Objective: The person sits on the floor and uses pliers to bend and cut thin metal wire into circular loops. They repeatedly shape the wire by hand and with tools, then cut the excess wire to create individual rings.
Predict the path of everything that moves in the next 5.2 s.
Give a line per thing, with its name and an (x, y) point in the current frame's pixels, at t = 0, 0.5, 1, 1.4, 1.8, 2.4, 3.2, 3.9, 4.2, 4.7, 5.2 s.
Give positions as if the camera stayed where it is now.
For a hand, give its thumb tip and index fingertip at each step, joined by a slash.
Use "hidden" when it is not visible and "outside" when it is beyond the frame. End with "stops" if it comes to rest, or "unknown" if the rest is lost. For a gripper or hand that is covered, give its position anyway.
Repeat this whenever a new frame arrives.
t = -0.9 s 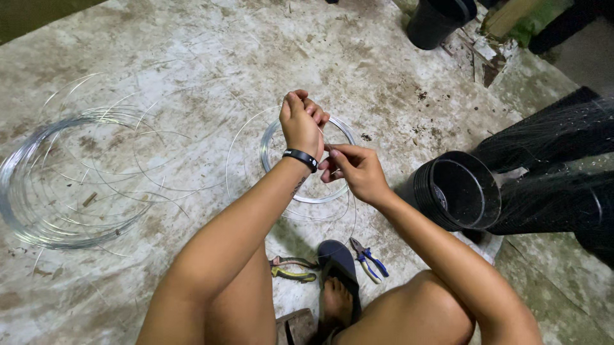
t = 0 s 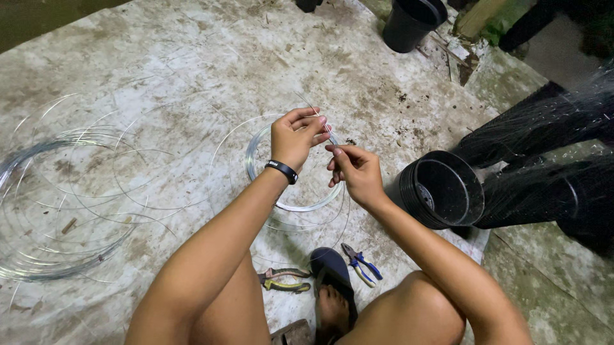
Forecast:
left hand: (321, 118)/(319, 111) (315, 117)/(289, 94) (303, 110)/(284, 102) (300, 112)/(282, 103) (300, 112)/(283, 103) (294, 110)/(282, 103) (298, 105)/(290, 100) (315, 117)/(310, 111) (318, 120)/(312, 109) (324, 123)/(315, 110) (320, 121)/(314, 117)
right hand: (338, 151)/(327, 151) (336, 152)/(325, 150) (334, 154)/(327, 153) (334, 155)/(327, 153) (333, 154)/(326, 154) (332, 156)/(324, 153) (341, 157)/(332, 148) (343, 156)/(334, 143) (342, 153)/(335, 142) (343, 150)/(338, 153) (339, 154)/(333, 156)

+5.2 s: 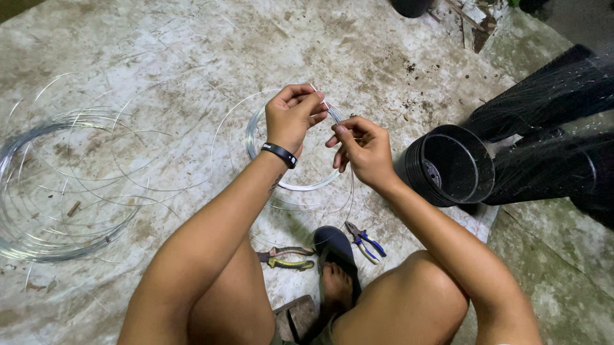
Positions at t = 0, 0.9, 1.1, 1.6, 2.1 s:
left hand: (319, 94)/(313, 90) (301, 87)/(294, 76) (298, 86)/(290, 73) (285, 78)/(277, 69) (313, 104)/(319, 98)
right hand: (340, 129)/(334, 131) (329, 143)/(324, 144) (329, 144)/(324, 145) (329, 155)/(322, 157) (344, 142)/(336, 144)

